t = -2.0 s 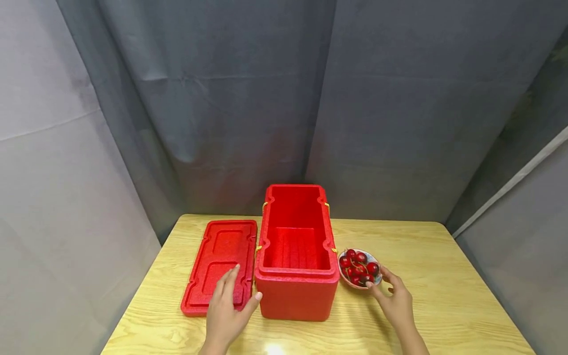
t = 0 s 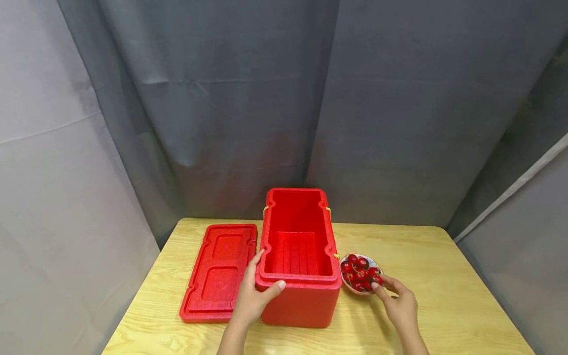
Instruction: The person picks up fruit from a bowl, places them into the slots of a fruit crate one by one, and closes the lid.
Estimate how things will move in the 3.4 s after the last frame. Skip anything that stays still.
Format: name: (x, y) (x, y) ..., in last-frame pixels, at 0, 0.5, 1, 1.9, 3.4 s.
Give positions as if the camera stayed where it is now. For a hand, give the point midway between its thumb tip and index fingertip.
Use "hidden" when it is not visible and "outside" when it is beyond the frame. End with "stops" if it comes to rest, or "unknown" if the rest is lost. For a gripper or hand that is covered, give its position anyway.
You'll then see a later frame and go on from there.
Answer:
dark red cherry: (376, 280) (373, 274) (366, 268) (353, 247) (327, 191)
right hand: (381, 276) (379, 270) (373, 264) (362, 245) (335, 190)

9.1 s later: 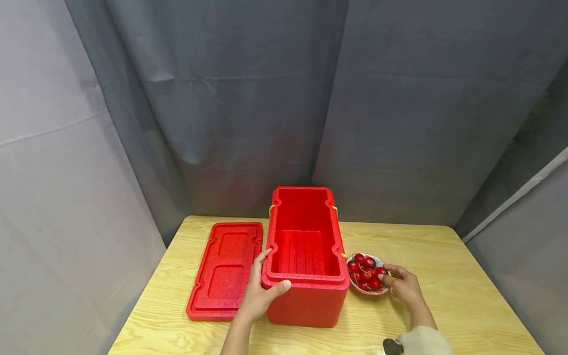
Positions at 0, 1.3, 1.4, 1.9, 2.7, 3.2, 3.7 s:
red cherry: (381, 272) (386, 261) (385, 258) (378, 250) (345, 224) (338, 202) (325, 188)
right hand: (388, 268) (393, 257) (392, 255) (385, 247) (353, 221) (346, 199) (335, 186)

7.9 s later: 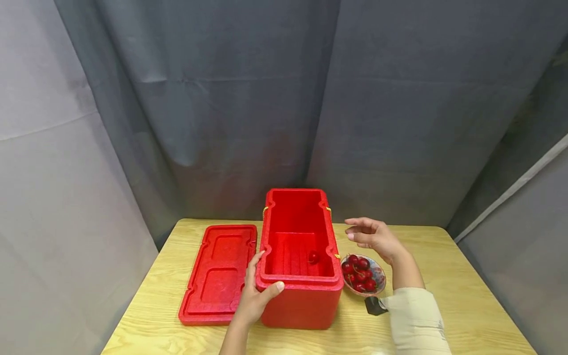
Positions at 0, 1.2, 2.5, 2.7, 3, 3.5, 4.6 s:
red cherry: (361, 276) (361, 276) (361, 276) (361, 276) (360, 275) (359, 273) (353, 252)
right hand: (353, 228) (376, 262) (370, 269) (369, 270) (365, 271) (365, 269) (361, 248)

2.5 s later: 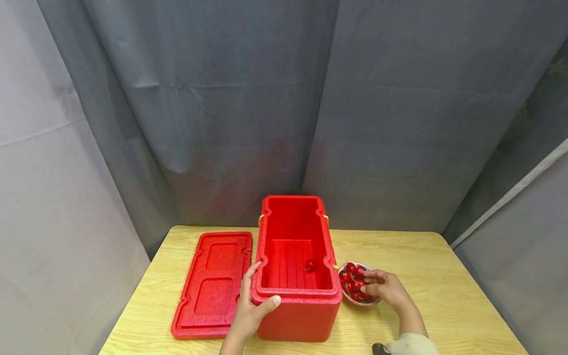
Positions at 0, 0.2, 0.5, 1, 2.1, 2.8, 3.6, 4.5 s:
red cherry: (359, 284) (359, 284) (357, 283) (357, 281) (351, 260) (341, 235) (327, 216) (310, 211)
right hand: (368, 277) (366, 278) (363, 279) (363, 278) (359, 257) (349, 234) (336, 214) (317, 211)

